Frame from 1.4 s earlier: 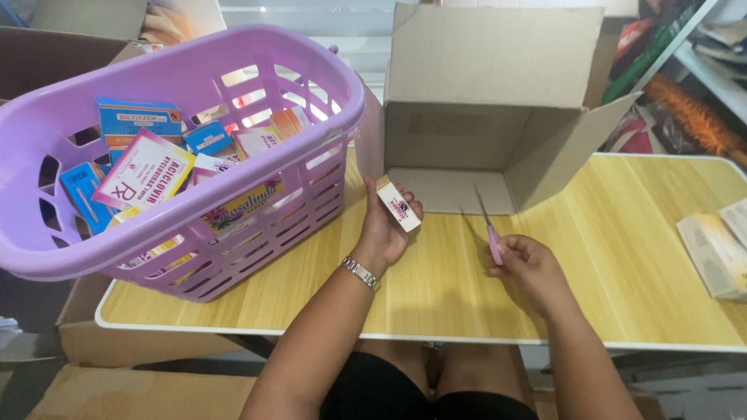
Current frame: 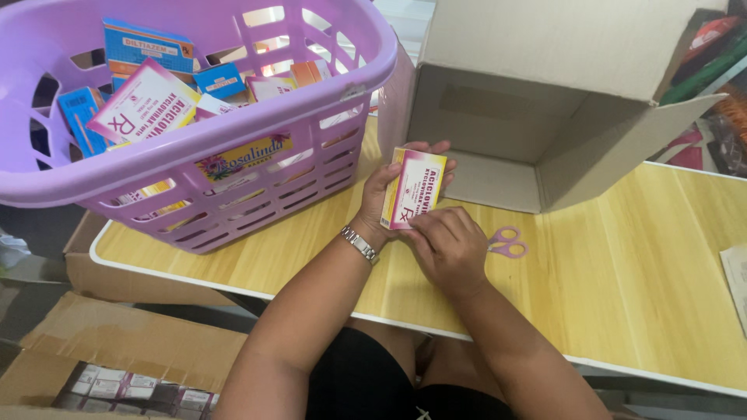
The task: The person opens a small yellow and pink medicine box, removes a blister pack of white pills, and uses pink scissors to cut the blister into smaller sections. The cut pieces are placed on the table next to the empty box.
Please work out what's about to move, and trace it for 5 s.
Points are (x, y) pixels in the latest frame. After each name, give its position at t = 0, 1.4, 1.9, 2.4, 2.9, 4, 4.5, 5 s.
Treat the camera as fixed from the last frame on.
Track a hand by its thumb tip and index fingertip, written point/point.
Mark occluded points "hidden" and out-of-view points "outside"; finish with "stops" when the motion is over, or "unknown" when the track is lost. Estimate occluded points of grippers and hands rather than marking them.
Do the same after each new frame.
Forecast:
yellow and pink Aciclovir medicine box: (414, 189) (420, 188) (420, 188) (422, 190) (423, 190) (424, 187) (428, 182) (436, 185)
left hand: (399, 163)/(426, 145) (407, 160)/(434, 146) (409, 162)/(436, 147) (411, 162)/(438, 149) (414, 164)/(440, 151) (412, 160)/(441, 147) (414, 148)/(441, 149) (433, 157)/(437, 161)
right hand: (405, 232)/(416, 223) (407, 231)/(420, 220) (406, 231)/(420, 221) (407, 232)/(422, 221) (409, 231)/(425, 220) (408, 233)/(421, 225) (422, 223)/(440, 208) (452, 205)/(454, 199)

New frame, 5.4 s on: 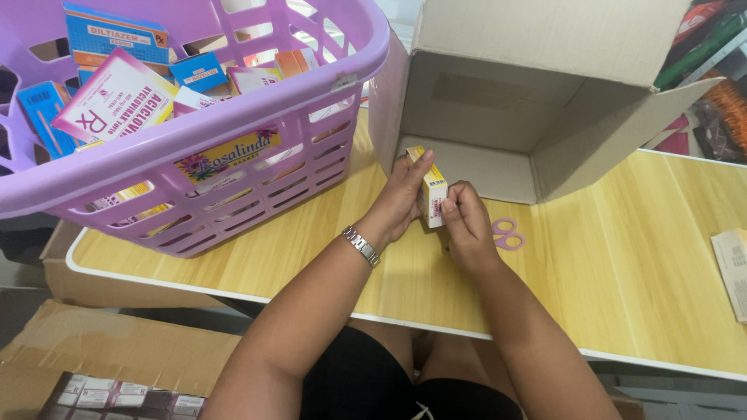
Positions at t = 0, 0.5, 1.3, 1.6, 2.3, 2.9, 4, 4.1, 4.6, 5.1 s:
yellow and pink Aciclovir medicine box: (428, 186) (427, 188) (425, 191) (424, 192) (452, 175) (464, 169) (470, 171) (469, 171) (464, 172) (455, 179)
left hand: (428, 152)/(429, 162) (423, 149)/(432, 167) (432, 159)/(420, 168) (428, 158)/(417, 168) (457, 189)/(444, 160) (445, 177)/(438, 161) (433, 167)/(433, 156) (433, 168)/(431, 161) (430, 168)/(424, 164) (416, 171)/(415, 168)
right hand: (446, 199)/(444, 204) (442, 208)/(449, 196) (443, 208)/(453, 203) (445, 209)/(453, 204) (476, 187)/(476, 185) (487, 178)/(493, 171) (493, 176)/(501, 157) (493, 177)/(503, 155) (485, 181)/(498, 158) (475, 186)/(490, 163)

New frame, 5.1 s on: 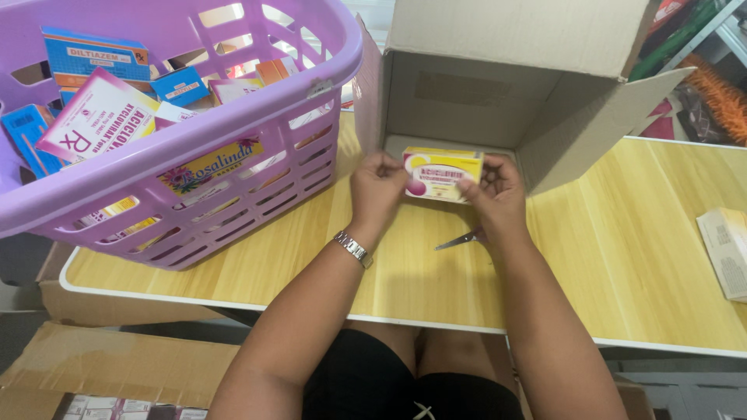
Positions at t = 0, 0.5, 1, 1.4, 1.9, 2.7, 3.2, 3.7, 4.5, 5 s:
yellow and pink Aciclovir medicine box: (442, 176) (445, 170) (446, 163) (440, 160) (432, 166) (426, 173) (435, 169) (444, 170) (439, 171) (457, 168)
left hand: (404, 170)/(403, 167) (415, 165)/(413, 162) (405, 163)/(401, 144) (411, 163)/(415, 161) (406, 161)/(405, 162) (402, 166)/(399, 169) (406, 167)/(404, 166) (408, 168)/(410, 168) (411, 161)/(413, 171) (423, 172)/(424, 177)
right hand: (462, 182)/(475, 159) (464, 177)/(481, 157) (455, 178)/(478, 163) (447, 182)/(469, 168) (439, 191)/(459, 173) (430, 196)/(449, 181) (443, 187)/(464, 171) (462, 174)/(477, 160) (449, 182)/(469, 164) (485, 157)/(485, 150)

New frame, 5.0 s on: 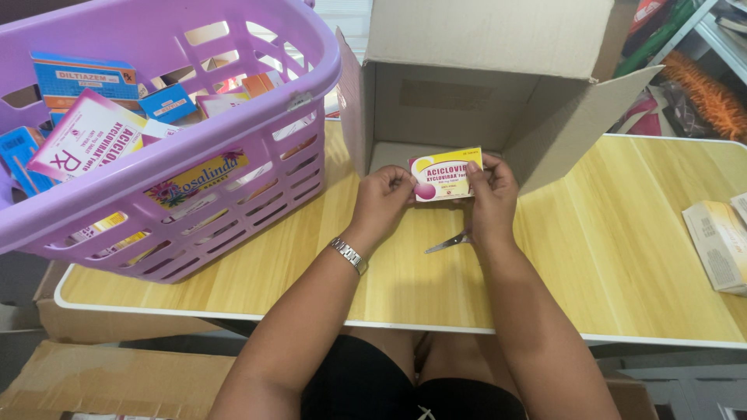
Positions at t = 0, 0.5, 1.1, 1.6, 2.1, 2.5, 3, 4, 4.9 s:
yellow and pink Aciclovir medicine box: (447, 175) (454, 177) (467, 175) (471, 173) (464, 176) (463, 177) (459, 181) (400, 168) (410, 180)
left hand: (414, 180)/(415, 185) (418, 184)/(415, 184) (408, 182)/(412, 185) (393, 178)/(395, 171) (397, 184)/(397, 183) (410, 200)/(407, 182) (407, 184)/(418, 165) (424, 187)/(392, 151) (414, 191)/(403, 160)
right hand: (473, 163)/(473, 157) (487, 163)/(472, 164) (501, 166)/(493, 157) (506, 162)/(495, 156) (499, 161)/(488, 154) (499, 159)/(488, 154) (491, 163)/(477, 158) (416, 200)/(434, 182) (422, 204)/(440, 195)

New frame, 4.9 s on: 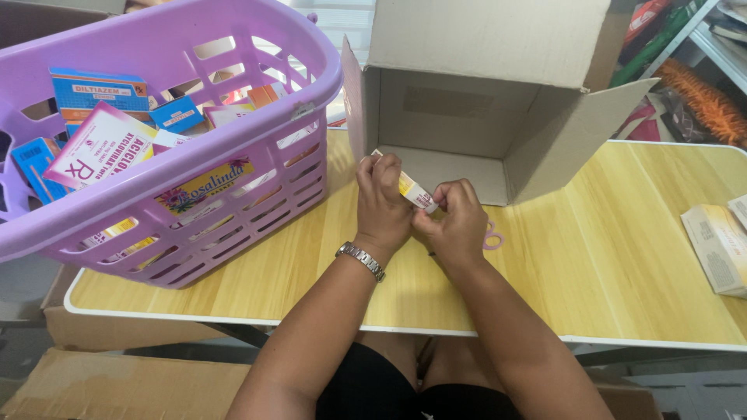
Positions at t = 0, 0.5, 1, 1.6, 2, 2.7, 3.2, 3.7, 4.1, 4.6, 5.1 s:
yellow and pink Aciclovir medicine box: (407, 186) (413, 189) (417, 193) (411, 184) (409, 181) (408, 184) (410, 174) (410, 173) (402, 167) (402, 165) (420, 173)
left hand: (412, 196)/(400, 165) (421, 199)/(406, 168) (422, 200)/(405, 171) (415, 192)/(407, 169) (421, 202)/(392, 162) (409, 184)/(392, 164) (414, 185)/(390, 159) (412, 185)/(389, 160) (393, 184)/(389, 164) (395, 186)/(404, 173) (405, 168)/(384, 143)
right hand: (419, 209)/(437, 200) (419, 212)/(442, 206) (421, 210)/(437, 203) (417, 200)/(434, 191) (414, 211)/(424, 219) (427, 213)/(431, 214) (468, 226)/(464, 232) unknown

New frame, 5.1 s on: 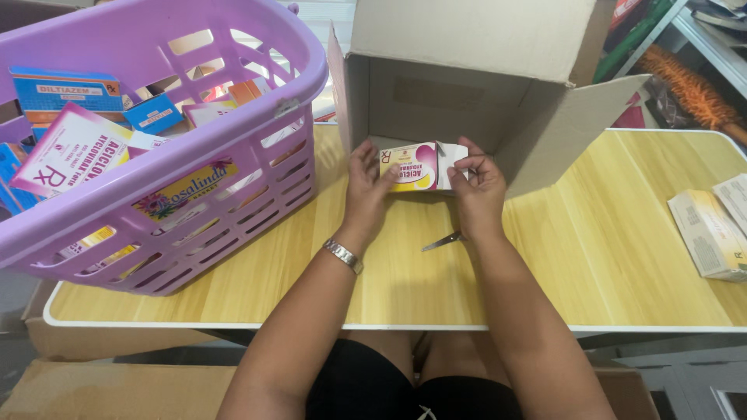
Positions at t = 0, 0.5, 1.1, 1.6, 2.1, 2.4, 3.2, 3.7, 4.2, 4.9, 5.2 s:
yellow and pink Aciclovir medicine box: (411, 167) (407, 169) (373, 159) (381, 164) (388, 164) (375, 171) (376, 190) (378, 218) (383, 235) stops
blister pack of white pills: hidden hidden (451, 164) (435, 192) (430, 204) (430, 204) (430, 204) (430, 204) (430, 204) (399, 170) (388, 158)
blister pack of white pills: hidden hidden hidden hidden (434, 164) (461, 171) (442, 191) (440, 192) (440, 177) (454, 172) (421, 211)
left hand: (395, 162)/(373, 137) (383, 159)/(384, 134) (348, 149)/(337, 122) (348, 152)/(348, 129) (355, 155)/(355, 133) (336, 154)/(341, 135) (350, 159)/(366, 151) (372, 179)/(369, 180) (411, 191)/(406, 154) (400, 183)/(391, 142) (386, 173)/(383, 135)
right hand: (452, 172)/(454, 165) (436, 180)/(429, 177) (476, 164)/(472, 161) (457, 168)/(458, 157) (448, 171)/(447, 173) (490, 165)/(487, 160) (468, 175)/(464, 164) (430, 209)/(457, 162) (440, 187)/(455, 151) (453, 176)/(468, 147) (428, 202)/(429, 166)

